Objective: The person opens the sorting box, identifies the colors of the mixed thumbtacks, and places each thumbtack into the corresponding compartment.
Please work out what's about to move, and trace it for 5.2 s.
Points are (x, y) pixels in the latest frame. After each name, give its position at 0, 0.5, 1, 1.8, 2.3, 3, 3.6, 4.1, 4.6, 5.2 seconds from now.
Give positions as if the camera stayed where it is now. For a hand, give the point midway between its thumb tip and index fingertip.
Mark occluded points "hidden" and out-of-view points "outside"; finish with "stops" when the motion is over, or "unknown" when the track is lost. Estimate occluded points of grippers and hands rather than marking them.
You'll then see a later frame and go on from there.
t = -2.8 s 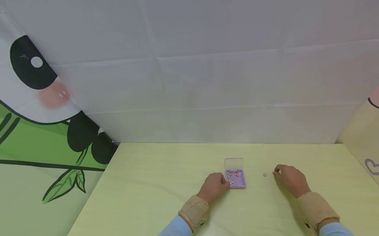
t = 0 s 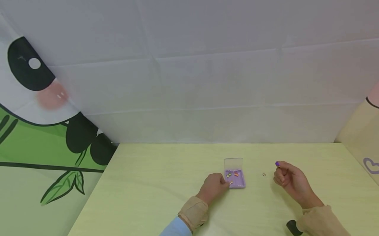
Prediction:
small metallic thumbtack: hidden hidden (259, 170) (246, 168) (240, 176) (237, 183) stops
right hand: (273, 166) (268, 170) (256, 169) (241, 168) (236, 176) (233, 181) (235, 181) (248, 171) (258, 171) (259, 171)

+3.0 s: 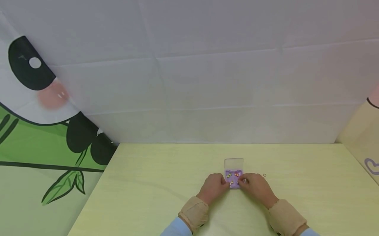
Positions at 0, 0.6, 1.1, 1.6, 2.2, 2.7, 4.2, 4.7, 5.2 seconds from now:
small metallic thumbtack: (265, 175) (265, 175) (265, 175) (265, 175) (265, 169) (264, 163) hidden hidden (261, 172)
right hand: (234, 181) (236, 181) (249, 171) (259, 171) (260, 171) (261, 163) (270, 166) (269, 172) (258, 172)

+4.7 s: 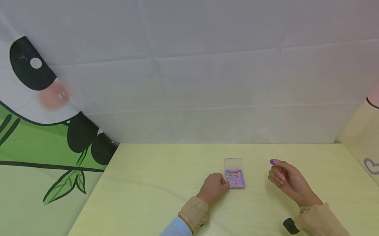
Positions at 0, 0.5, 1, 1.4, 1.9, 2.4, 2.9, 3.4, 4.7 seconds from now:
purple sorting box with clear hinged lid: (235, 175) (235, 175) (235, 175) (235, 175) (235, 175) (235, 175) (235, 175) (235, 175) (236, 162)
small metallic thumbtack: hidden (260, 166) (252, 169) (248, 173) (244, 177) (241, 178) (240, 178) (241, 173) (241, 173)
left hand: (220, 186) (220, 183) (222, 180) (222, 180) (221, 181) (221, 181) (221, 181) (221, 181) (223, 173)
right hand: (269, 166) (258, 167) (247, 170) (244, 172) (239, 176) (237, 178) (237, 179) (236, 176) (234, 148)

